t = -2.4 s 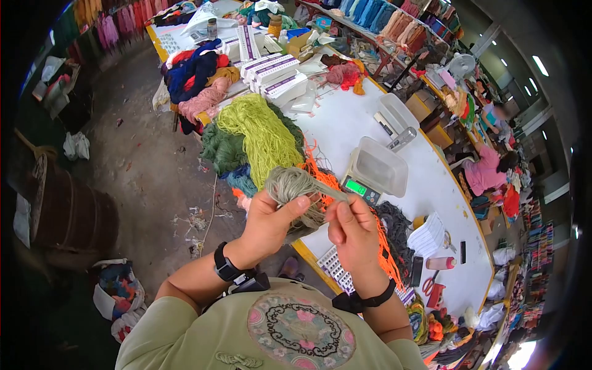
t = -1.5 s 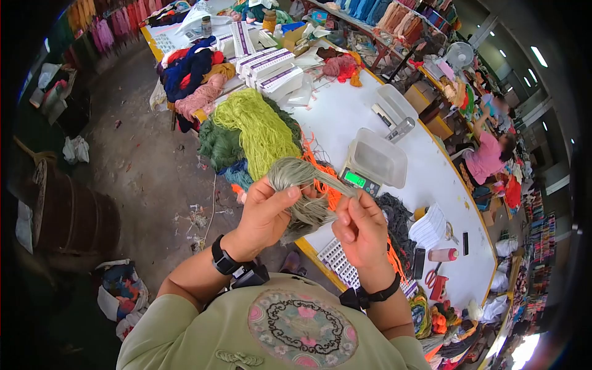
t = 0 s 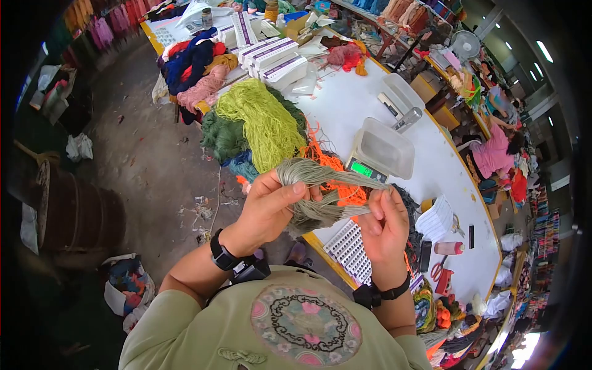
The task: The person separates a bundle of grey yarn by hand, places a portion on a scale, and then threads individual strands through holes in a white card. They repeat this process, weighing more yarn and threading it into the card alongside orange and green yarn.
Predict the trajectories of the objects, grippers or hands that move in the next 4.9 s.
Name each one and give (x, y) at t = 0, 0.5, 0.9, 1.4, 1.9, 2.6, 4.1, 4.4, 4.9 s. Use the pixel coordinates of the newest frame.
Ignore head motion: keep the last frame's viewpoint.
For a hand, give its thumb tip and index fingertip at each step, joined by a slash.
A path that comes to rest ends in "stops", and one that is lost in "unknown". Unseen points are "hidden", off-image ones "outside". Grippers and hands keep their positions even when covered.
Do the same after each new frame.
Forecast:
large grey yarn bundle: (305, 185) (279, 189) (205, 171) (146, 153) (263, 195) (303, 199) (302, 206) (263, 213) (274, 211)
small bunch of grey yarn: (363, 183) (373, 201) (396, 238) (419, 236) (455, 133) (391, 152) (345, 157) (292, 205) hidden
left hand: (301, 186)/(306, 192) (233, 157)/(242, 170) (114, 128)/(119, 128) (108, 136)/(118, 131) (202, 178)/(216, 186) (291, 198)/(297, 213) (302, 195)/(312, 204) (238, 195)/(271, 207) (280, 207)/(312, 193)
right hand: (389, 192)/(383, 202) (418, 199)/(413, 202) (454, 244)/(454, 247) (469, 217)/(467, 218) (520, 113)/(516, 110) (384, 190)/(391, 176) (345, 161)/(342, 165) (307, 217)/(304, 226) (296, 226)/(299, 219)

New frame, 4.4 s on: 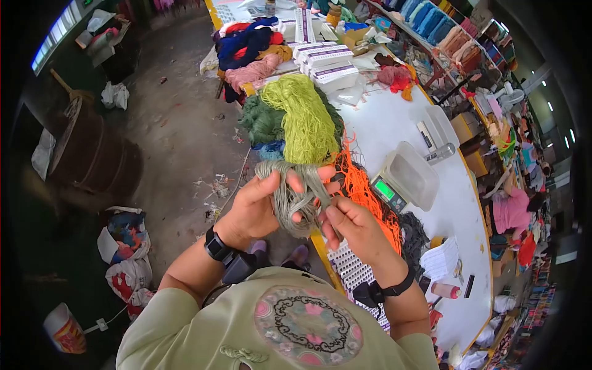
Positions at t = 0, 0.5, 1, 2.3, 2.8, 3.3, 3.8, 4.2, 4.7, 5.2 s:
large grey yarn bundle: (289, 194) (300, 194) (315, 188) (321, 173) (254, 139) (189, 135) (213, 140) (211, 160) (292, 174) (347, 210)
small bunch of grey yarn: (319, 194) hidden hidden (366, 177) (387, 227) (396, 256) (401, 253) (424, 278) (486, 191) (410, 175)
left hand: (272, 167)/(301, 187) (310, 188)/(341, 187) (332, 198)/(346, 187) (314, 164)/(318, 185) (186, 86)/(187, 101) (151, 66)/(147, 78) (179, 82)/(175, 94) (154, 99)/(152, 112) (257, 144)/(268, 140) (318, 194)/(325, 211)
right hand: (328, 211)/(322, 219) (318, 214)/(322, 209) (336, 212)/(342, 205) (388, 193)/(379, 202) (439, 238)/(435, 243) (452, 272)/(449, 273) (464, 265)/(462, 269) (472, 287)/(472, 291) (542, 189)/(537, 191) (414, 190)/(417, 190)

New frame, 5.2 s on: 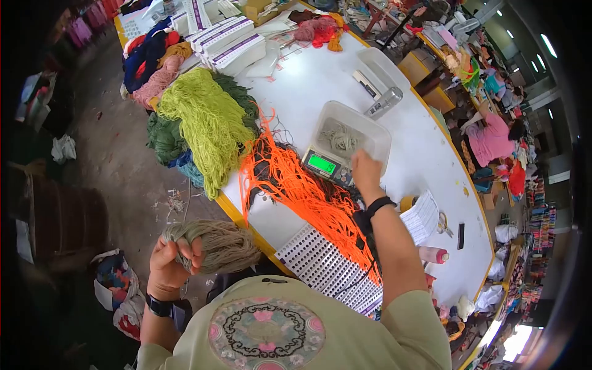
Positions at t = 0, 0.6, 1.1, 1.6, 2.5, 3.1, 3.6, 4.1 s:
large grey yarn bundle: (215, 245) (211, 238) (201, 255) (155, 219) (109, 254) (107, 261) (109, 256) (115, 229)
small bunch of grey yarn: (343, 142) (344, 145) (341, 148) (180, 218) (125, 241) (181, 213) (122, 262) hidden
left hand: (164, 245)/(187, 255) (185, 245)/(204, 260) (169, 250)/(189, 258) (143, 219)/(182, 198) (98, 243)/(121, 229) (93, 229)/(109, 251) (88, 228)/(100, 249) (81, 238)/(134, 216)
right hand: (354, 159)/(358, 158) (354, 185)/(360, 172) (347, 177)/(350, 169) (177, 230)/(181, 226) (120, 250)/(125, 249) (187, 173)/(191, 177) (132, 279)/(136, 276) (143, 257)/(145, 241)

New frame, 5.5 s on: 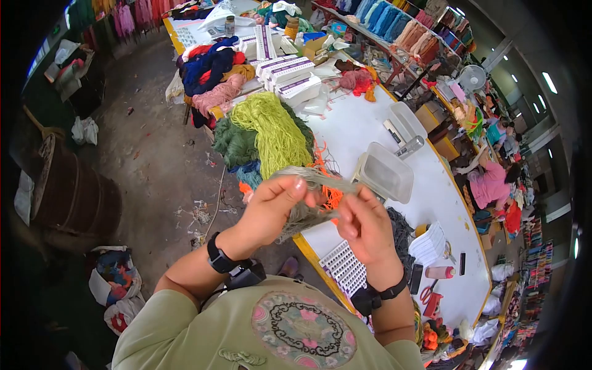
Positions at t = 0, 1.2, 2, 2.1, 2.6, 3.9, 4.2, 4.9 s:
large grey yarn bundle: (298, 194) (163, 158) (313, 221) (308, 218) (314, 208) (297, 195) (295, 201) (310, 229)
small bunch of grey yarn: hidden (426, 199) (395, 180) (395, 182) (395, 181) hidden hidden (375, 216)
left hand: (306, 185)/(315, 198) (140, 140)/(151, 147) (292, 210)/(296, 223) (295, 211)/(299, 224) (304, 208)/(309, 221) (302, 197)/(313, 189) (304, 206)/(315, 201) (296, 194)/(307, 217)
right hand: (350, 195)/(346, 198) (491, 184)/(489, 183) (393, 194)/(396, 193) (385, 205)/(388, 198) (390, 208)/(393, 199) (320, 204)/(311, 199) (320, 212)/(310, 208) (412, 209)/(399, 210)

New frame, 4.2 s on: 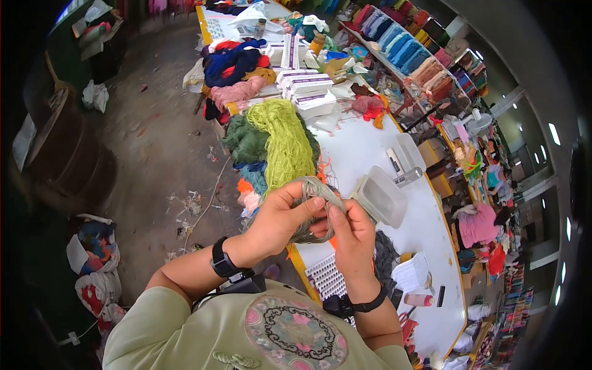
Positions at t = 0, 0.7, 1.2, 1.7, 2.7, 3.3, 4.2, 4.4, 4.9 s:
large grey yarn bundle: (313, 196) (324, 221) (327, 243) (338, 206) (181, 259) (202, 250) (257, 233) (264, 228) (298, 211)
small bunch of grey yarn: hidden (374, 224) hidden hidden (437, 169) (382, 205) stops
left hand: (321, 202)/(331, 199) (319, 188)/(324, 210) (334, 202)/(342, 227) (326, 191)/(363, 213) (153, 239)/(158, 250) (166, 231)/(171, 245) (249, 201)/(245, 220) (266, 194)/(263, 214) (305, 182)/(324, 196)
right hand: (334, 209)/(325, 205) (410, 223)/(399, 222) (348, 248)/(343, 255) (332, 230)/(340, 220) (500, 138)/(495, 135) (377, 218)/(380, 216) (362, 246)/(362, 245) (335, 255)/(335, 254) (316, 213)/(319, 207)

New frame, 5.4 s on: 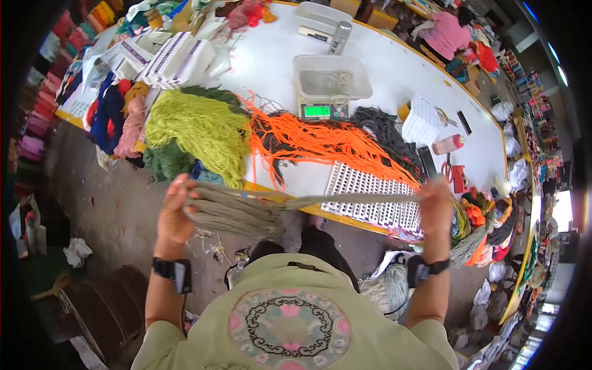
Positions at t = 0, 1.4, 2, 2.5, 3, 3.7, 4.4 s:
large grey yarn bundle: (233, 213) (356, 155) stops
thin length of grey yarn strands: (356, 198) (399, 182) (399, 182) (402, 187) (400, 186) (398, 182) (296, 140)
white card with holes: (344, 189) (350, 186) (352, 188) (355, 186) (356, 187) (354, 190) (350, 186)
left hand: (182, 190)/(183, 176) (339, 165)/(340, 170) (342, 164)/(343, 169) (335, 165)/(334, 168) (331, 160)/(329, 163) (341, 175)/(348, 170) (258, 127)/(254, 128)
right hand: (440, 181)/(434, 179) (344, 164)/(345, 161) (345, 166)/(346, 164) (347, 163)/(348, 162) (347, 165)/(347, 164) (344, 170)/(340, 167) (342, 166)/(342, 165)

